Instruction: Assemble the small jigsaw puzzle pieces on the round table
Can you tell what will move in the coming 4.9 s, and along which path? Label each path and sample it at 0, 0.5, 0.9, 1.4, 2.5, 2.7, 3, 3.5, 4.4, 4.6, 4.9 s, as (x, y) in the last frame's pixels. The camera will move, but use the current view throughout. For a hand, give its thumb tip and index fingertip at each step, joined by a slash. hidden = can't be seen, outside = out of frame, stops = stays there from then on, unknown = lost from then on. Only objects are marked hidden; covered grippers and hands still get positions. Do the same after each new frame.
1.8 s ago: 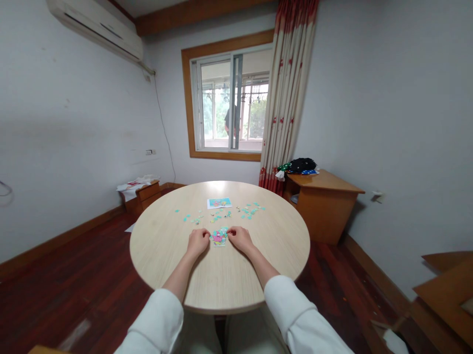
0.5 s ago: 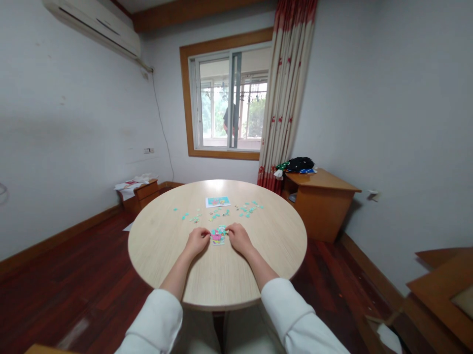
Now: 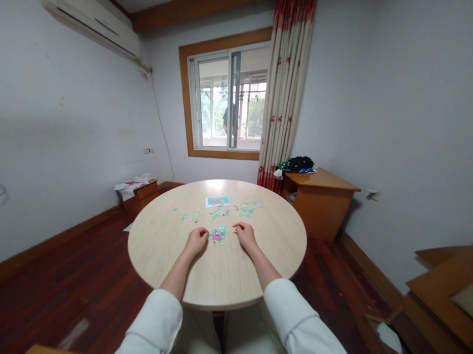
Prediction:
small yellow-green puzzle piece: (195, 220) (195, 220) (195, 220) (195, 220) (202, 222) (203, 223) (203, 224) (201, 226) (197, 222) (198, 221) (207, 227)
left hand: (206, 234)/(210, 235) (206, 234)/(209, 236) (206, 234)/(210, 236) (207, 232)/(209, 232) (204, 227)/(205, 227) (204, 227)/(205, 226) (204, 228)/(203, 226) (203, 227)/(202, 226) (195, 221)/(194, 220) (197, 221)/(195, 221) (209, 225)/(207, 225)
right hand: (239, 229)/(233, 228) (237, 231)/(231, 232) (235, 235)/(229, 237) (234, 236)/(228, 237) (235, 236)/(229, 236) (235, 236)/(228, 236) (235, 236)/(229, 236) (235, 235)/(229, 236) (235, 236)/(229, 236) (235, 235)/(229, 235) (232, 233)/(227, 231)

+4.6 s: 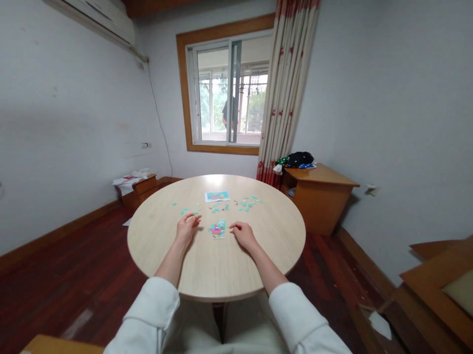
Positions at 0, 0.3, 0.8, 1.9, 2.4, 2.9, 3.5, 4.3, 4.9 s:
small yellow-green puzzle piece: (197, 215) (207, 221) (220, 230) (232, 225) stops
left hand: (197, 216)/(194, 215) (209, 219)/(207, 219) (222, 231)/(219, 230) (209, 221)/(207, 225) stops
right hand: (235, 230)/(229, 230) (232, 227)/(227, 225) (221, 231)/(217, 229) (233, 225)/(231, 225) stops

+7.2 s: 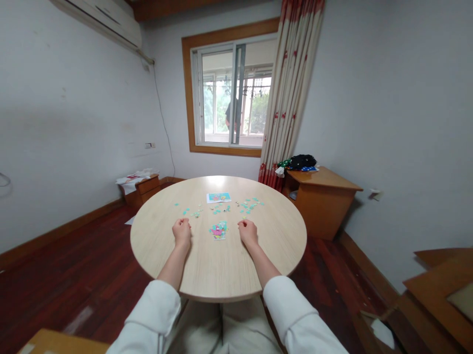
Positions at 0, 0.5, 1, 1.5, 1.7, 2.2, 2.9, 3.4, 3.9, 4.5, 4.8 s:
small green patterned puzzle piece: (197, 215) (197, 215) (197, 215) (198, 219) (198, 220) (199, 223) (200, 223) (192, 220) (188, 219) stops
left hand: (187, 219)/(188, 221) (188, 220)/(189, 222) (190, 221)/(193, 223) (201, 223)/(202, 222) (200, 223)/(201, 223) (200, 224)/(198, 224) (200, 226)/(199, 224) (195, 220)/(190, 218) (191, 219)/(185, 218) stops

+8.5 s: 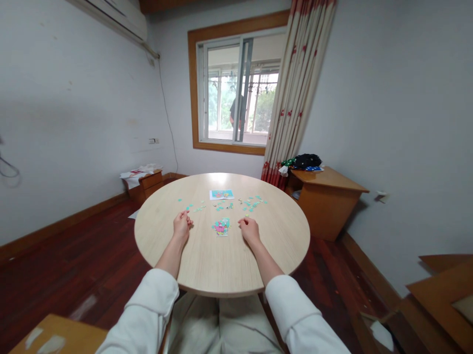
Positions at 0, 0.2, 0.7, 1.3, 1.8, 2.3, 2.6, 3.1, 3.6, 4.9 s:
small green patterned puzzle piece: (187, 212) (189, 214) (195, 216) (195, 217) (197, 217) (197, 217) (198, 217) (205, 216) (219, 223) (213, 225)
left hand: (188, 212)/(188, 212) (191, 216)/(191, 212) (202, 215)/(198, 213) (199, 217)/(199, 213) (202, 219)/(200, 212) (200, 218)/(199, 213) (203, 217)/(199, 215) (206, 219)/(206, 224) (219, 227)/(220, 231) (214, 225)/(215, 231)
right hand: (243, 223)/(238, 224) (242, 223)/(237, 224) (243, 223)/(238, 224) (242, 223)/(237, 224) (243, 223)/(238, 224) (243, 223)/(238, 224) (243, 223)/(238, 224) (239, 225)/(232, 226) (223, 227)/(219, 223) (232, 227)/(229, 227)

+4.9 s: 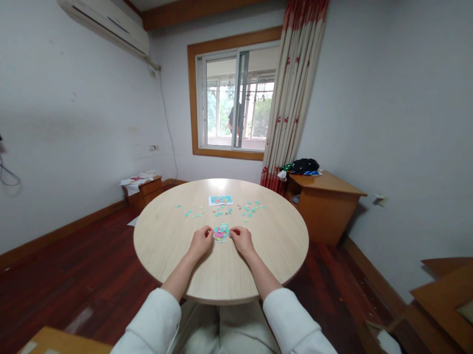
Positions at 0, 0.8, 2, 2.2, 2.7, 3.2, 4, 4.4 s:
left hand: (213, 231)/(214, 237) (216, 239)/(219, 240) (216, 239)/(218, 241) (216, 239)/(218, 241) (216, 239)/(218, 241) (215, 238)/(218, 241) (208, 225)/(210, 227) (213, 223)/(212, 223)

